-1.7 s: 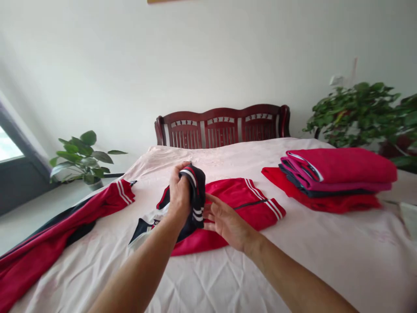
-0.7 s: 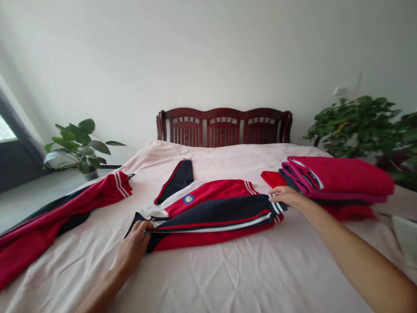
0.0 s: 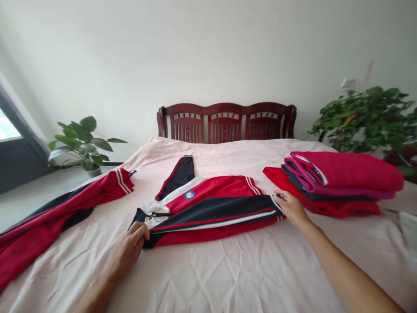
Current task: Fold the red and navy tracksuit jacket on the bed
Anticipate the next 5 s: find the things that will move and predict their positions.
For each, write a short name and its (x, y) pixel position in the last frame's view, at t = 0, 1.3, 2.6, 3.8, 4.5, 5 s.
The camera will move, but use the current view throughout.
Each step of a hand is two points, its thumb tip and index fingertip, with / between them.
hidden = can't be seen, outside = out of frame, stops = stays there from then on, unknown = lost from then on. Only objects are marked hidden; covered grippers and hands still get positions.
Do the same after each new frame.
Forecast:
left hand: (142, 238)/(146, 241) (142, 245)/(148, 246) (196, 230)/(198, 215) (196, 231)/(199, 215) unknown
right hand: (273, 198)/(272, 194) (261, 209)/(257, 202) (280, 205)/(279, 206) (258, 209)/(255, 204) stops

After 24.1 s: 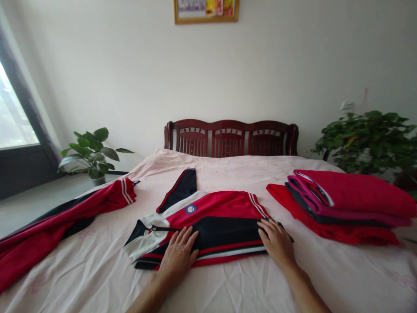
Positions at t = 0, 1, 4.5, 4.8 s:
left hand: (195, 249)/(199, 232) (194, 251)/(198, 233) (173, 218)/(167, 224) (172, 222)/(167, 224)

